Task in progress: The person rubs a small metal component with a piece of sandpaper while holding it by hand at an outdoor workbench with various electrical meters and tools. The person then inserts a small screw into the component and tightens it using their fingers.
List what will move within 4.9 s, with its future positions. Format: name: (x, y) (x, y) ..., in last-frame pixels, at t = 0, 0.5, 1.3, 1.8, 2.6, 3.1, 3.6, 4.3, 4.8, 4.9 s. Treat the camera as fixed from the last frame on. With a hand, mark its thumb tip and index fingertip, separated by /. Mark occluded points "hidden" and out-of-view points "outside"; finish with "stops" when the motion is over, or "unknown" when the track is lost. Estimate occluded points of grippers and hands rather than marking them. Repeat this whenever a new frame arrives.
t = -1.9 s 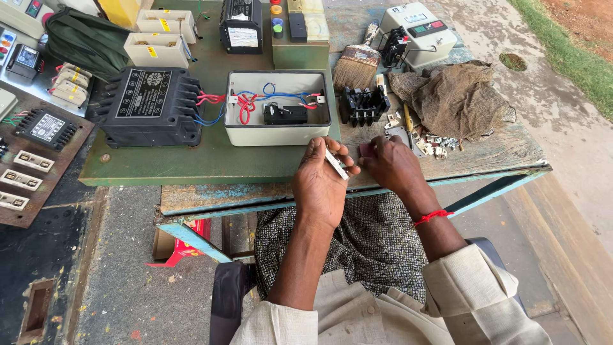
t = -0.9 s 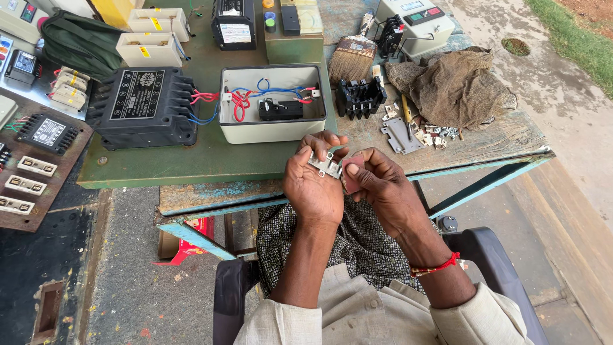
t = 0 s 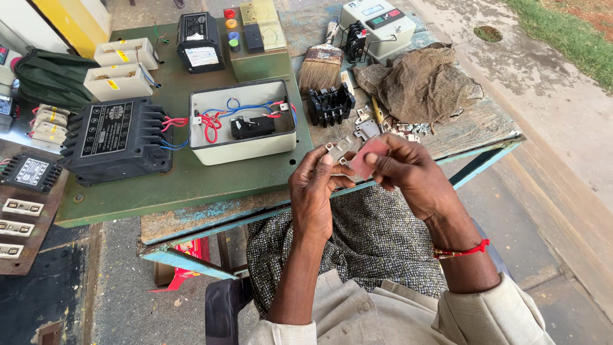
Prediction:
small metal contact component: (342, 149) (345, 151) (349, 174) (344, 178) (346, 178) (342, 178) (332, 170) (324, 168) (318, 165) (318, 166)
reddish piece of sandpaper: (369, 158) (366, 158) (358, 164) (355, 165) (352, 167) (348, 165) (343, 173) (339, 180) (331, 189) (331, 193)
left hand: (328, 157)/(337, 148) (334, 159)/(341, 145) (344, 164)/(352, 153) (346, 170)/(345, 152) (348, 172)/(349, 154) (343, 173)/(344, 154) (335, 169)/(334, 149) (324, 161)/(322, 144) (311, 157)/(312, 145) (312, 157)/(312, 147)
right hand: (370, 159)/(367, 158) (372, 153)/(368, 150) (363, 158)/(355, 152) (360, 162)/(359, 156) (357, 162)/(357, 162) (354, 160)/(354, 162) (347, 166)/(346, 163) (341, 172)/(344, 170) (337, 181)/(339, 181) (334, 184)/(335, 181)

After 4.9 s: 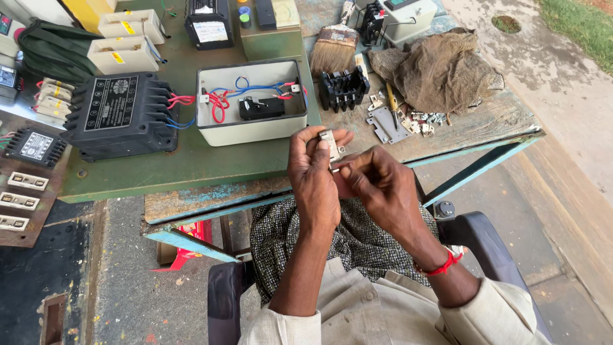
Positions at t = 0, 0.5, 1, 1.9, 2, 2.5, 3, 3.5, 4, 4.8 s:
small metal contact component: (330, 149) (331, 150) (333, 150) (343, 156) (349, 158) (358, 167) (354, 166) stops
reddish piece of sandpaper: (342, 178) (346, 173) (348, 165) (354, 159) (356, 149) (358, 150) (359, 154) (356, 162) (358, 154) (358, 154)
left hand: (325, 140)/(326, 129) (326, 138)/(327, 127) (330, 141)/(331, 132) (339, 145)/(341, 134) (345, 147)/(347, 135) (353, 152)/(357, 142) (352, 152)/(353, 142) (346, 152)/(346, 141) stops
right hand: (346, 169)/(347, 166) (353, 161)/(355, 161) (353, 155)/(356, 156) (359, 150)/(366, 152) (363, 142)/(367, 144) (365, 142)/(368, 141) (364, 146)/(370, 146) (359, 154)/(368, 155) (364, 148)/(373, 149) (360, 156)/(365, 149)

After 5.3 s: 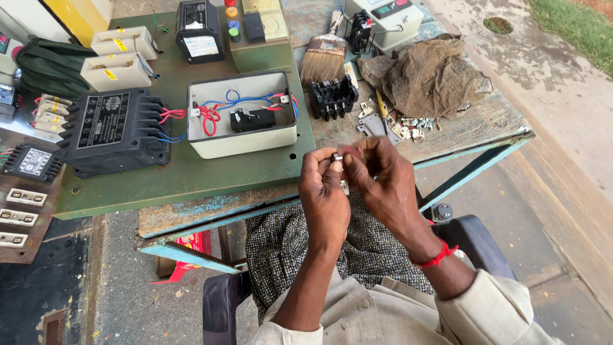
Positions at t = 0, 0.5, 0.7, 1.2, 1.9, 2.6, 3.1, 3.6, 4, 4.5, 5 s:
small metal contact component: (341, 172) (341, 173) (341, 172) (329, 168) (322, 164) (323, 163) (321, 160) (320, 162) (323, 161) (329, 164) (333, 165)
reddish piece of sandpaper: (349, 157) (347, 153) (347, 159) (340, 180) (337, 183) (335, 181) (335, 182) (334, 184) (337, 173) (339, 171) (341, 169)
left hand: (337, 162)/(337, 153) (337, 160)/(336, 150) (337, 161)/(336, 152) (325, 155)/(324, 148) (317, 157)/(312, 141) (318, 154)/(318, 141) (315, 152)/(315, 139) (314, 152)/(313, 142) (320, 154)/(319, 142) (325, 156)/(325, 145) (332, 158)/(333, 147)
right hand: (349, 160)/(355, 152) (348, 156)/(353, 150) (348, 158)/(353, 151) (341, 183)/(347, 172) (339, 181)/(343, 176) (340, 176)/(346, 173) (342, 176)/(344, 174) (343, 180)/(343, 176) (343, 166)/(343, 165) (344, 168)/(347, 166) (344, 163)/(348, 161)

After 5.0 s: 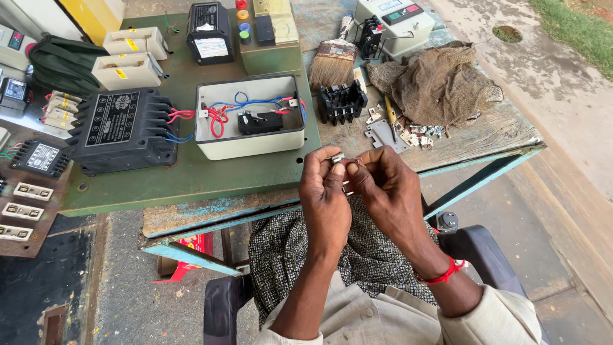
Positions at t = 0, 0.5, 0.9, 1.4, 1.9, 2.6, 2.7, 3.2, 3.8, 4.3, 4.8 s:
small metal contact component: (341, 170) (353, 181) (350, 181) (348, 177) (340, 173) (333, 170) stops
reddish piece of sandpaper: (349, 173) (355, 161) (352, 168) (352, 169) (352, 178) (344, 186) (345, 195) (346, 197) (345, 189) (347, 194) (347, 195)
left hand: (340, 163)/(341, 151) (351, 164)/(352, 154) (347, 165)/(351, 156) (344, 165)/(346, 154) (339, 165)/(338, 155) (330, 162)/(329, 151) (330, 162)/(328, 150) (331, 163)/(330, 151) (332, 160)/(331, 151) (330, 159)/(329, 150) (328, 160)/(326, 151)
right hand: (352, 167)/(356, 166) (364, 155)/(365, 158) (357, 162)/(361, 164) (356, 166)/(358, 165) (358, 170)/(364, 169) (352, 181)/(354, 179) (349, 185)/(355, 186) (350, 188)/(353, 188) (349, 180)/(349, 180) (350, 182)/(348, 183) (348, 184)/(351, 187)

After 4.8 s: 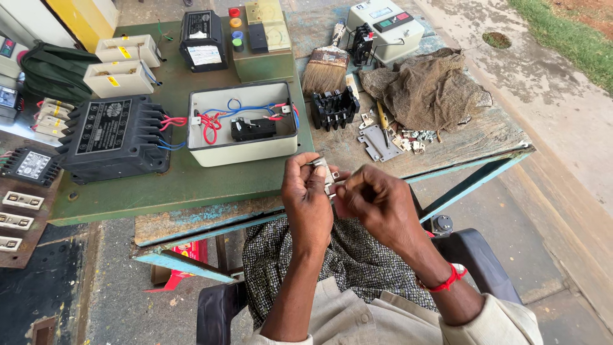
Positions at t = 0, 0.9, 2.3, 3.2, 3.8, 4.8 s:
small metal contact component: (325, 175) (320, 175) (340, 189) (346, 184) stops
reddish piece of sandpaper: (342, 201) (360, 188) hidden hidden hidden hidden
left hand: (322, 166)/(320, 157) (311, 165)/(307, 150) (328, 178)/(335, 164) (339, 172)/(342, 161) (342, 173)/(345, 163) (338, 174)/(344, 166)
right hand: (343, 190)/(345, 193) (365, 178)/(368, 178) (348, 180)/(357, 184) (355, 175)/(366, 180) (354, 175)/(365, 181) (352, 169)/(361, 173)

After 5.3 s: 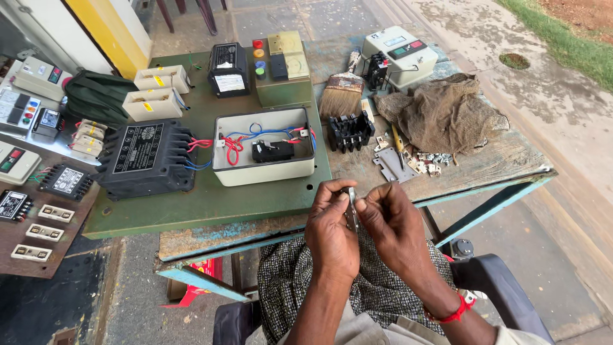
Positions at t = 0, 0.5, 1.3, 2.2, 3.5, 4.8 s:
small metal contact component: (352, 207) (353, 210) (349, 211) (350, 219) (351, 217) (339, 213)
right hand: (358, 203)/(369, 206) (359, 204)/(369, 207) (357, 202)/(369, 206) (358, 201)/(364, 198) (364, 195)/(370, 192) (346, 207)/(354, 204)

